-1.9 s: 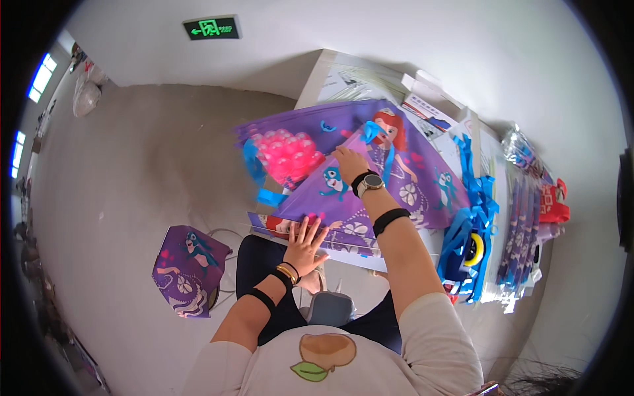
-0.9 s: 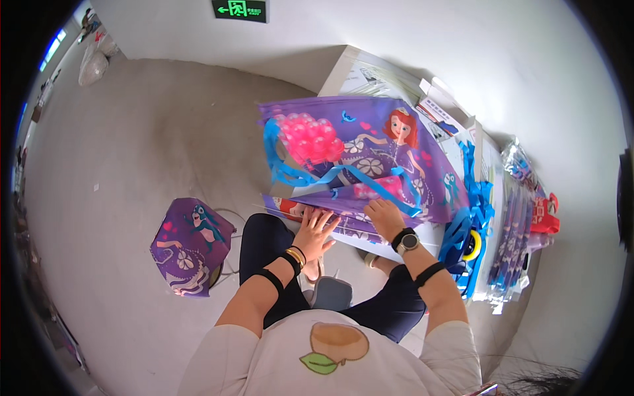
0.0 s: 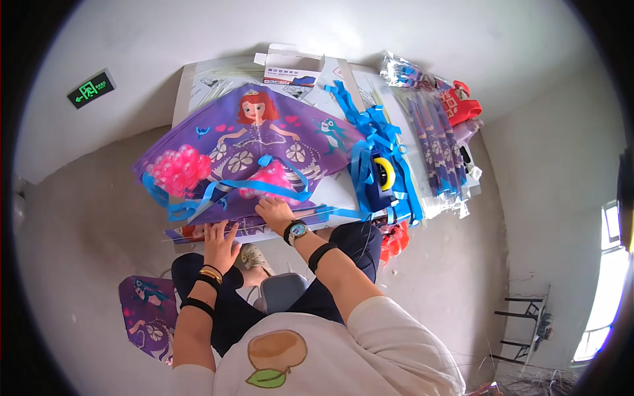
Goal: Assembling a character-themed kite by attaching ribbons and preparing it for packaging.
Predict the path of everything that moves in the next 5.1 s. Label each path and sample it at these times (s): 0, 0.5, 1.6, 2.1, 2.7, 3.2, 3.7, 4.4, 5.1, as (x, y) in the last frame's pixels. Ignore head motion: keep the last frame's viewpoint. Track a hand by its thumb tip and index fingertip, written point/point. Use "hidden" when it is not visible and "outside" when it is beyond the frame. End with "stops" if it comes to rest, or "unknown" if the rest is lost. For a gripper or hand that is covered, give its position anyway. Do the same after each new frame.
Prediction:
right hand: (263, 213)/(261, 211) (266, 211)/(265, 210) (262, 208)/(262, 206) (265, 211)/(265, 210) (306, 196)/(311, 181) (334, 171)/(334, 178) (300, 187)/(306, 173) (296, 184)/(306, 178) (334, 153)/(323, 146)

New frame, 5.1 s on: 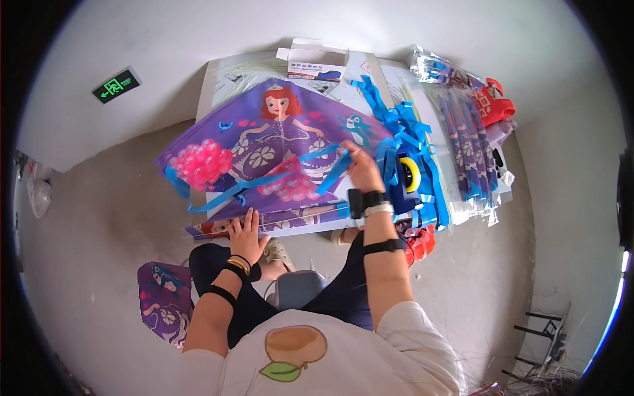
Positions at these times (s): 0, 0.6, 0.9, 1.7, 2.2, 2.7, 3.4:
right hand: (354, 151)/(343, 143) (412, 109)/(403, 99) (414, 106)/(411, 99) (361, 85)/(355, 77) (190, 208)/(186, 202) (196, 224)/(196, 193) (205, 225)/(208, 195)

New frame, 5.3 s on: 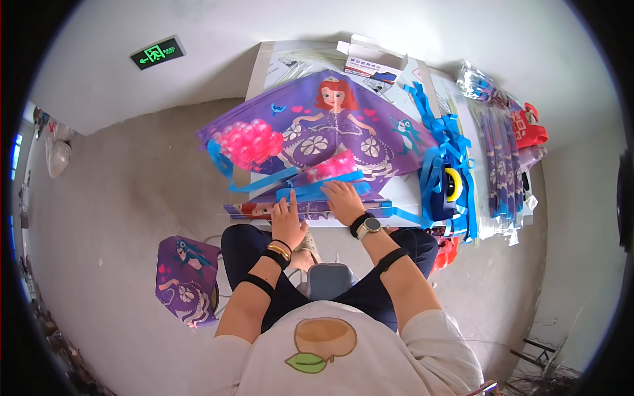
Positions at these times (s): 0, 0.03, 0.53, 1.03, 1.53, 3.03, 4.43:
purple princess kite with blue ribbon tails: (315, 198) (315, 198) (314, 200) (312, 200) (313, 199) (320, 205) (373, 211)
left hand: (303, 222)/(291, 191) (302, 222)/(291, 191) (294, 217)/(287, 193) (303, 219)/(289, 194) (305, 225)/(289, 196) (307, 193)/(306, 181) (353, 206)/(334, 188)
right hand: (331, 201)/(325, 187) (329, 203)/(323, 188) (320, 210)/(321, 187) (320, 210)/(321, 186) (323, 183)/(317, 166) (344, 210)/(344, 205) (391, 234)/(392, 229)

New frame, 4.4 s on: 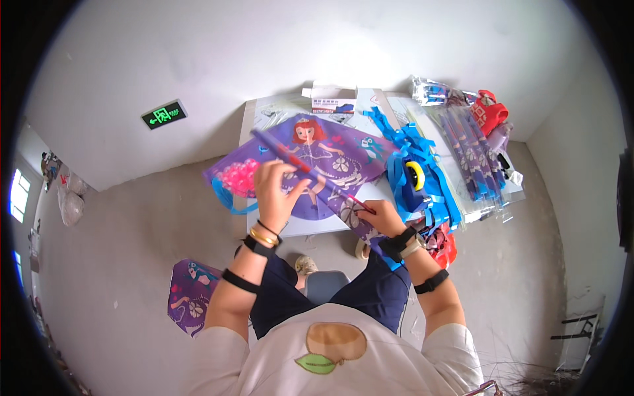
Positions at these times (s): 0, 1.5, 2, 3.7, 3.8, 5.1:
purple princess kite with blue ribbon tails: (329, 193) (381, 237) (424, 235) (458, 279) (458, 279) (466, 269)
left hand: (307, 185)/(289, 173) (370, 202)/(371, 199) (418, 211)/(411, 204) (450, 221)/(459, 210) (450, 221)/(459, 210) (455, 218)/(460, 206)
right hand: (355, 216)/(357, 214) (406, 266)/(406, 261) (437, 266)/(435, 263) (463, 297)/(459, 296) (463, 297)/(459, 296) (473, 289)/(470, 288)

